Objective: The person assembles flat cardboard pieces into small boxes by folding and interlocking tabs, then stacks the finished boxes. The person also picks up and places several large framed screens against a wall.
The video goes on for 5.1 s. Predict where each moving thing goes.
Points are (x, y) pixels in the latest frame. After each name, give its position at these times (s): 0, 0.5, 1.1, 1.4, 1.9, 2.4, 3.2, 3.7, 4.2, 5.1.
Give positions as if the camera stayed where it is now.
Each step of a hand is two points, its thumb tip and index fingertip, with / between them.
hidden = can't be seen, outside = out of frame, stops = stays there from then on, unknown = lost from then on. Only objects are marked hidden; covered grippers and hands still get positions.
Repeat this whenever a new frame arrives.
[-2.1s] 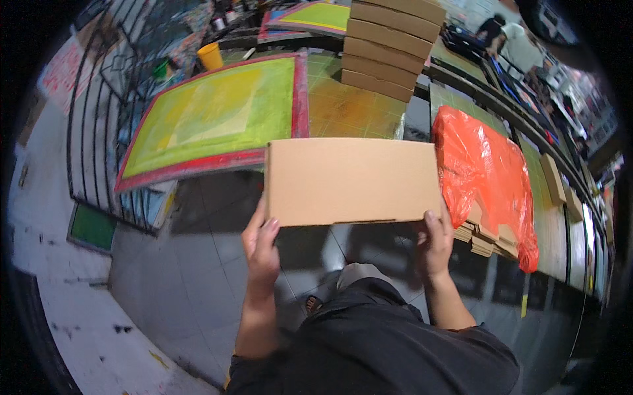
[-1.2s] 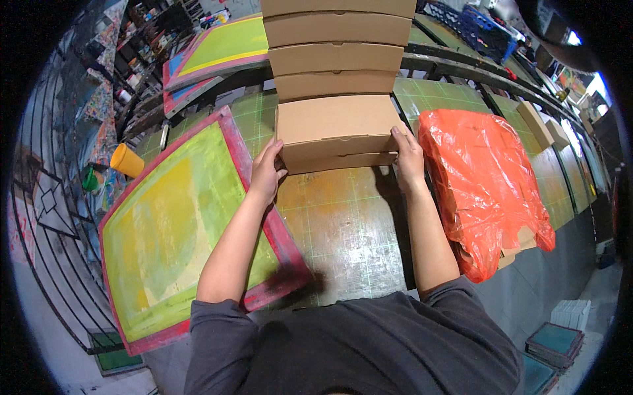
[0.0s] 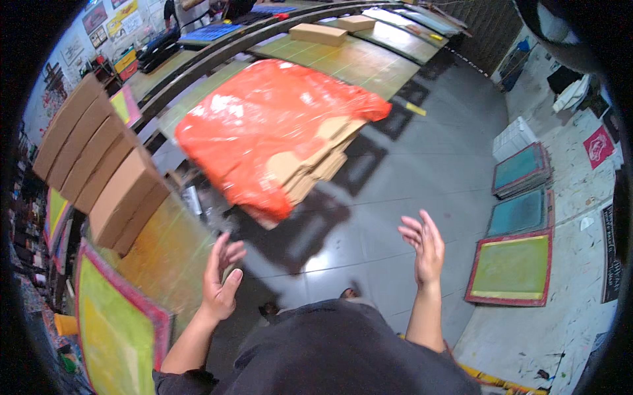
brown cardboard box: (356, 23) (356, 23) (356, 23) (356, 23) (352, 23) (399, 66) (353, 170) (128, 197) (105, 197) (109, 188)
left hand: (237, 270)/(225, 234) (397, 180)/(391, 168) (392, 77)/(388, 76) (369, 43)/(363, 45) (342, 26)/(332, 30) (421, 110)/(403, 114) (395, 263)/(365, 269) (107, 298)/(106, 289) (85, 235)/(90, 229) (136, 211)/(108, 239)
right hand: (426, 227)/(420, 211) (471, 175)/(464, 170) (449, 85)/(445, 86) (414, 38)/(409, 38) (368, 21)/(365, 23) (405, 59)/(387, 51) (374, 125)/(338, 116) (214, 146)/(171, 130) (141, 175)/(139, 156) (455, 163)/(457, 137)

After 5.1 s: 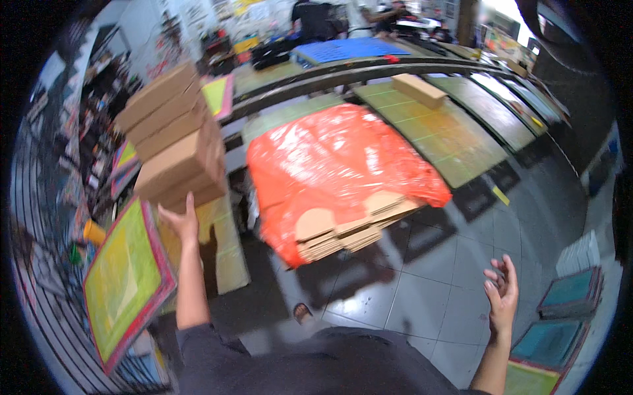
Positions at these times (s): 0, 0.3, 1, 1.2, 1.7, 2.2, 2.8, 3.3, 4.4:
brown cardboard box: (419, 90) (419, 90) (419, 90) (415, 91) (434, 94) (459, 238) (289, 366) (181, 249) (166, 154)
left hand: (189, 195)/(158, 203) (301, 185)/(262, 158) (432, 97)/(407, 93) (430, 92)/(399, 88) (448, 97)/(424, 102) (480, 262)/(447, 273) (334, 376)/(305, 375) (165, 302)/(150, 296) (167, 211)/(142, 204)
right hand: (487, 284)/(505, 255) (512, 280)/(524, 263) (524, 181)/(526, 173) (523, 164)/(523, 157) (499, 136)/(491, 129) (482, 227)/(447, 221) (361, 318)/(315, 301) (241, 208)/(236, 184) (337, 166)/(341, 165)

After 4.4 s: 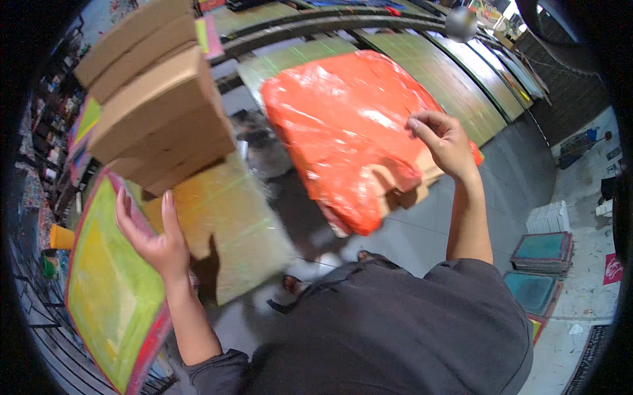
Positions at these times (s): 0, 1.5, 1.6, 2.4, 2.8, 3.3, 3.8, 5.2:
foldable cardboard box blank: hidden (394, 174) (394, 172) (406, 160) (426, 192) (468, 206) (480, 210) (397, 158)
left hand: (168, 194)/(126, 190) (338, 191)/(318, 197) (340, 191)/(319, 197) (327, 196)/(330, 191) (371, 252)/(370, 244) (376, 222)/(385, 203) (418, 215)/(434, 200) (335, 233)/(331, 220)
right hand: (410, 126)/(407, 125) (432, 156)/(434, 129) (432, 159)/(434, 132) (455, 149)/(454, 128) (479, 178)/(478, 172) (514, 154)/(513, 147) (509, 122)/(503, 111) (454, 151)/(451, 143)

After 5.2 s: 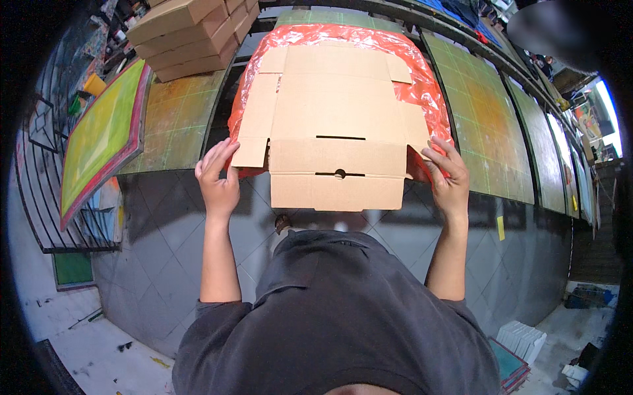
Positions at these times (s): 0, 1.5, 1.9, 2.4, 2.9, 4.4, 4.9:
foldable cardboard box blank: (336, 123) (341, 113) (343, 105) (341, 96) (338, 112) (336, 163) (341, 152)
left hand: (235, 160)/(234, 145) (269, 159)/(291, 124) (273, 153)/(287, 117) (301, 133)/(291, 108) (302, 160)/(300, 152) (254, 139)/(278, 137) (254, 131)/(277, 133)
right hand: (429, 162)/(427, 150) (404, 171)/(405, 132) (405, 158)/(405, 132) (387, 143)/(401, 124) (387, 167)/(386, 157) (410, 153)/(400, 142) (415, 145)/(407, 138)

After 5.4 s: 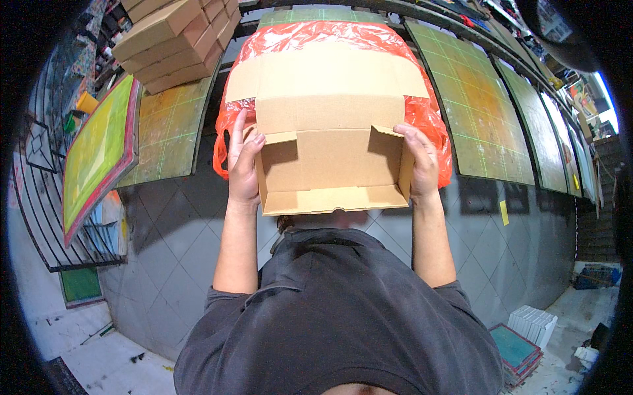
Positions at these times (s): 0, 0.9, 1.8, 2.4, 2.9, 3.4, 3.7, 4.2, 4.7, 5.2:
foldable cardboard box blank: (332, 146) (332, 124) (331, 151) (327, 94) (327, 100) (332, 119) (331, 126) (329, 105) (325, 105) (322, 107)
left hand: (257, 136)/(256, 112) (255, 114)/(261, 95) (206, 117)/(257, 114) (222, 83)/(239, 72) (237, 85)/(252, 68) (249, 88)/(262, 78) (256, 96)/(266, 92) (305, 131)/(267, 90) (307, 129)/(282, 102) (297, 135)/(291, 126)
right hand: (413, 132)/(398, 123) (408, 102)/(392, 90) (456, 117)/(406, 101) (430, 80)/(419, 67) (424, 88)/(415, 68) (421, 84)/(399, 80) (398, 106)/(396, 95) (372, 113)/(382, 85) (357, 127)/(370, 98) (357, 136)/(362, 119)

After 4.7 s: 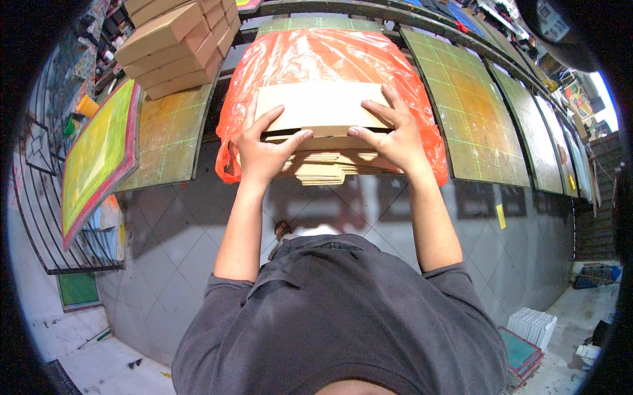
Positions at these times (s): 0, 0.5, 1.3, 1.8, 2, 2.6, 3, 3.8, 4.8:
foldable cardboard box blank: (323, 113) (320, 114) (158, 0) (150, 21) stops
left hand: (305, 136)/(281, 109) (296, 142)/(290, 133) (131, 26)/(119, 19) (130, 38)/(123, 32) (136, 51)/(128, 40) (142, 56)/(132, 49) (169, 117)/(156, 83) (236, 148)/(223, 127) (234, 153)/(220, 134)
right hand: (355, 133)/(367, 105) (354, 142)/(359, 126) outside (176, 11)/outside (177, 33)/outside (190, 29)/outside (239, 73)/(246, 50) (332, 160)/(336, 143) (348, 156)/(348, 146)

